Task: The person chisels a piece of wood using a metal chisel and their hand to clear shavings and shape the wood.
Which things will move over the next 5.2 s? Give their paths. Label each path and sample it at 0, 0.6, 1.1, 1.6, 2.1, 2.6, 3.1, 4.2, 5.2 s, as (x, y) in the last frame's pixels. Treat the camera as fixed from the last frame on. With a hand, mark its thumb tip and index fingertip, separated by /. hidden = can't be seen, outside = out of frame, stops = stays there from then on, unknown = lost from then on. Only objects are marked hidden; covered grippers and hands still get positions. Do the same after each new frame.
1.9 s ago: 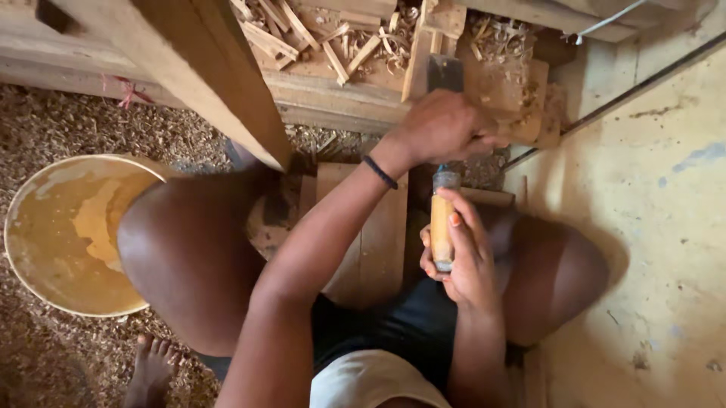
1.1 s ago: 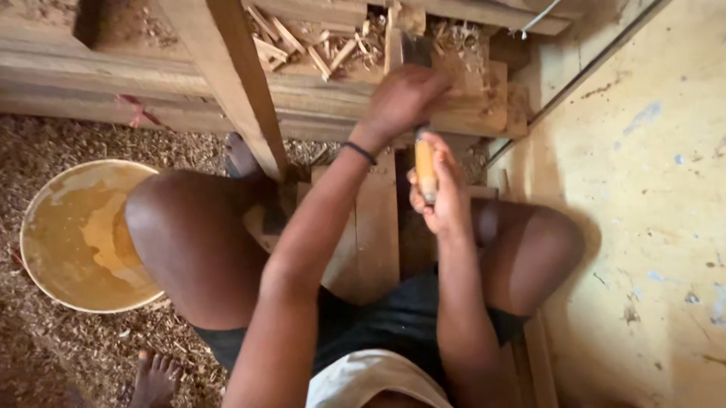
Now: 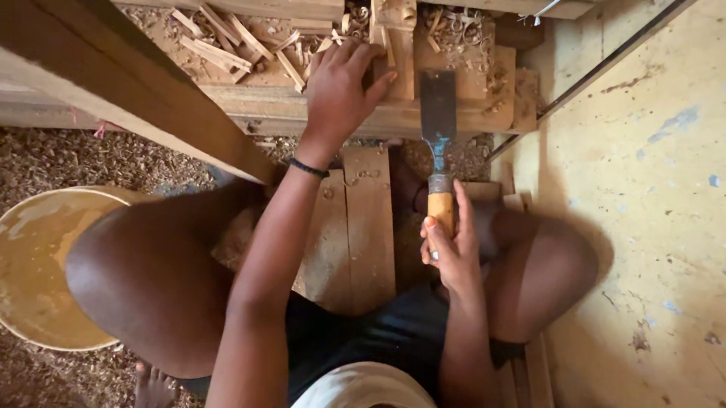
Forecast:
wide chisel with wooden handle: (439, 165) (444, 169) (441, 171) (459, 173) (426, 184) (429, 182) (422, 172) (438, 189) (437, 184)
left hand: (392, 74)/(378, 49) (400, 80)/(398, 61) (397, 78)/(395, 50) (422, 102)/(386, 19) (483, 180)/(456, 165) (482, 174)/(447, 162) (480, 161)/(443, 152) (497, 189)/(461, 179) (493, 177)/(456, 174)
right hand: (428, 220)/(455, 182) (429, 227)/(459, 187) (427, 228)/(457, 188) (472, 230)/(476, 197) (452, 243)/(446, 207) (454, 238)/(449, 204) (443, 229)/(445, 195) (470, 248)/(463, 207) (467, 244)/(463, 204)

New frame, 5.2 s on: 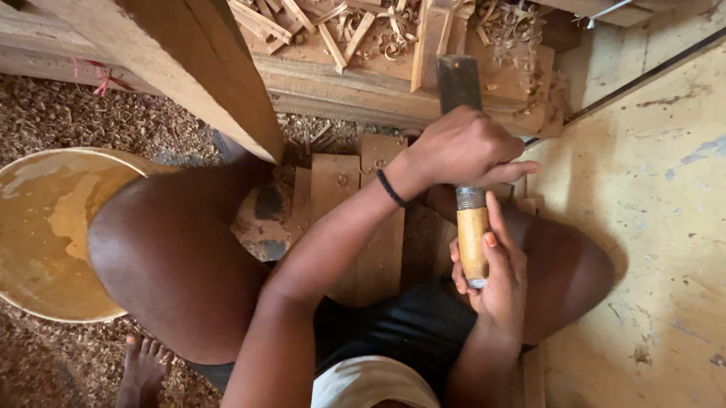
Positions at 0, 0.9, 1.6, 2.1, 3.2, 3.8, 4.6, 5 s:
wide chisel with wooden handle: (467, 171) (457, 162) (486, 151) (501, 189) (509, 188) (474, 186) (466, 174) (462, 167)
left hand: (532, 169)/(490, 162) (526, 149)/(495, 146) (481, 114)/(468, 96) (445, 73)/(438, 33) (454, 66)/(420, 5) (534, 193)/(497, 174) (520, 162)/(487, 156) (517, 154)/(484, 149)
right hand: (493, 234)/(488, 194) (468, 217)/(476, 182) (500, 211)/(501, 173) (510, 240)/(516, 209) (532, 252)/(527, 214) (506, 249)/(494, 208) (496, 236)/(488, 197) (479, 227)/(480, 186)

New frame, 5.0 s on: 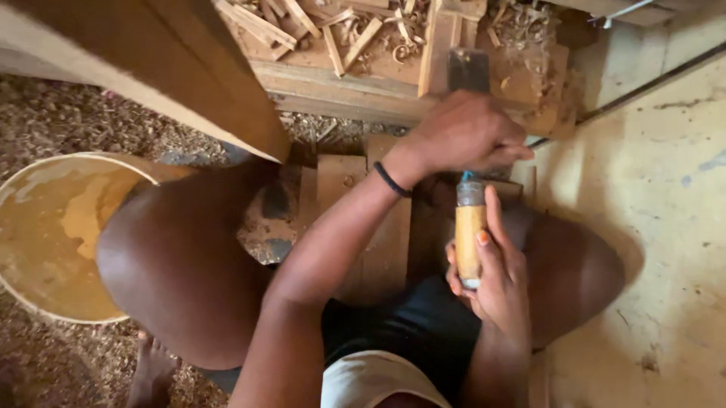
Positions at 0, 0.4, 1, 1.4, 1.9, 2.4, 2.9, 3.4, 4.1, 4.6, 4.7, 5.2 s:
wide chisel with wooden handle: (468, 169) (465, 134) (491, 178) (487, 178) (475, 182) (474, 183) (471, 180) (465, 176) (459, 153) (468, 139) (493, 139) (487, 167)
left hand: (526, 157)/(492, 151) (521, 126)/(503, 118) (552, 174)/(515, 165) (552, 173)/(507, 168) (539, 169)/(505, 162) (539, 180)/(500, 169) (540, 168)/(499, 161) (533, 155)/(503, 149) (516, 130)/(491, 129) (515, 130)/(507, 111) (501, 117)/(493, 100) (448, 75)/(438, 31)
right hand: (485, 231)/(487, 189) (483, 197)/(487, 157) (514, 242)/(509, 196) (514, 243)/(508, 199) (502, 242)/(497, 199) (503, 250)/(492, 203) (499, 245)/(490, 201) (479, 239)/(483, 193) (465, 208)/(473, 165) (486, 196)/(487, 157) (497, 200)/(507, 159) (472, 223)/(495, 188)

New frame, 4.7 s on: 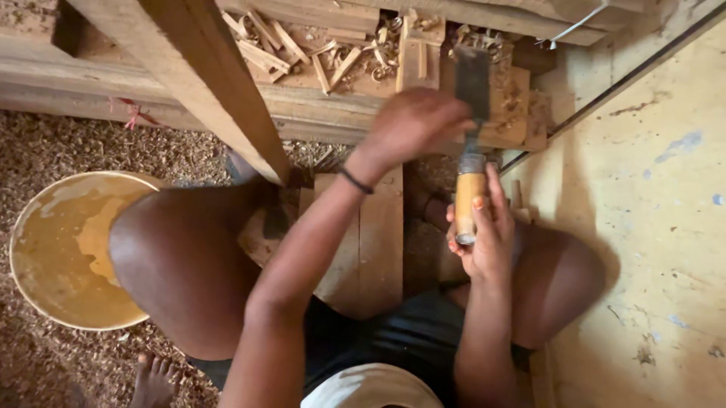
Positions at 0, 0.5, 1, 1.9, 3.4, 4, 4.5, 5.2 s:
wide chisel with wooden handle: (471, 146) (471, 174) (469, 171) (464, 185) (438, 143) (469, 186) (460, 180) (458, 179)
left hand: (474, 125)/(466, 111) (426, 93)/(414, 58) (423, 93)/(406, 69) (513, 197)/(525, 137) (502, 129)/(479, 131) (540, 175)/(501, 173) (528, 156)/(492, 163) (525, 154)/(488, 159)
right hand: (479, 199)/(487, 164) (461, 226)/(481, 195) (460, 220)/(461, 204) (486, 246)/(482, 212) (451, 193)/(451, 163) (494, 243)/(484, 208) (494, 232)/(479, 202) (492, 231)/(475, 201)

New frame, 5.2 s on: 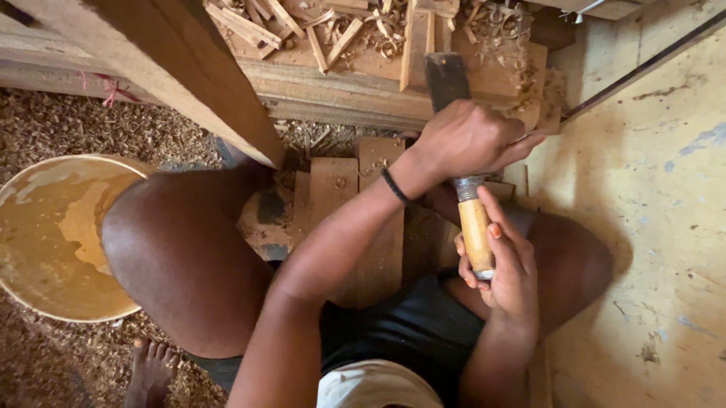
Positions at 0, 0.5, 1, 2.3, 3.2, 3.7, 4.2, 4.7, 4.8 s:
wide chisel with wooden handle: (464, 167) (459, 167) (439, 133) (460, 152) (476, 157) (465, 177) (447, 171) (440, 166) (438, 165)
left hand: (539, 142)/(498, 145) (531, 133)/(501, 134) (504, 105)/(484, 107) (423, 74)/(413, 40) (421, 66)/(400, 19) (526, 195)/(524, 152) (510, 167)/(487, 154) (498, 152)/(478, 141) (496, 149)/(472, 142)
right hand: (498, 225)/(481, 190) (481, 226)/(468, 191) (449, 189)/(440, 159) (451, 202)/(440, 184) (476, 214)/(483, 189) (490, 251)/(485, 206) (474, 234)/(465, 193) (463, 230)/(454, 191) (459, 229)/(452, 189)

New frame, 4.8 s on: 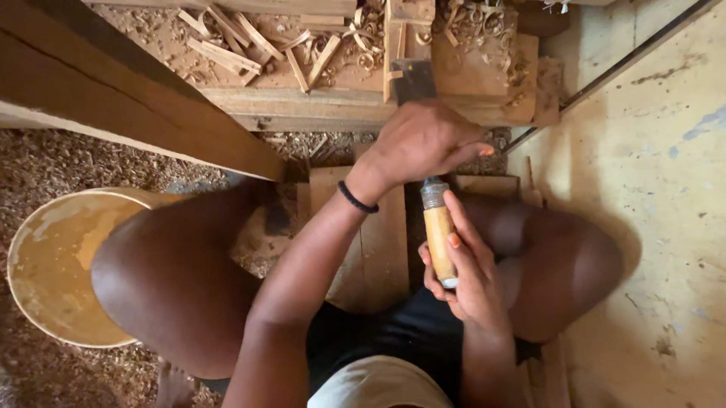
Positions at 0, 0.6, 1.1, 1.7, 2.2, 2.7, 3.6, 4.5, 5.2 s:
wide chisel with wooden handle: (430, 172) (428, 141) (426, 134) (477, 149) (468, 141) (469, 141) (464, 138) (456, 138) (452, 134)
small thin wood strip: (402, 42) (402, 42) (402, 42) (402, 42) (426, 27) hidden hidden hidden hidden
left hand: (487, 152)/(463, 146) (482, 117)/(478, 106) (461, 106)/(446, 93) (405, 54)/(385, 36) (400, 49)/(391, 37) outside (339, 78)/(309, 55) outside (249, 1)/outside
right hand: (456, 236)/(447, 194) (443, 196)/(443, 157) (453, 184)/(444, 145) (477, 197)/(489, 161) (458, 188)/(475, 156) (460, 185)/(476, 153) (448, 189)/(471, 152) (435, 186)/(464, 148) (428, 185)/(460, 145)

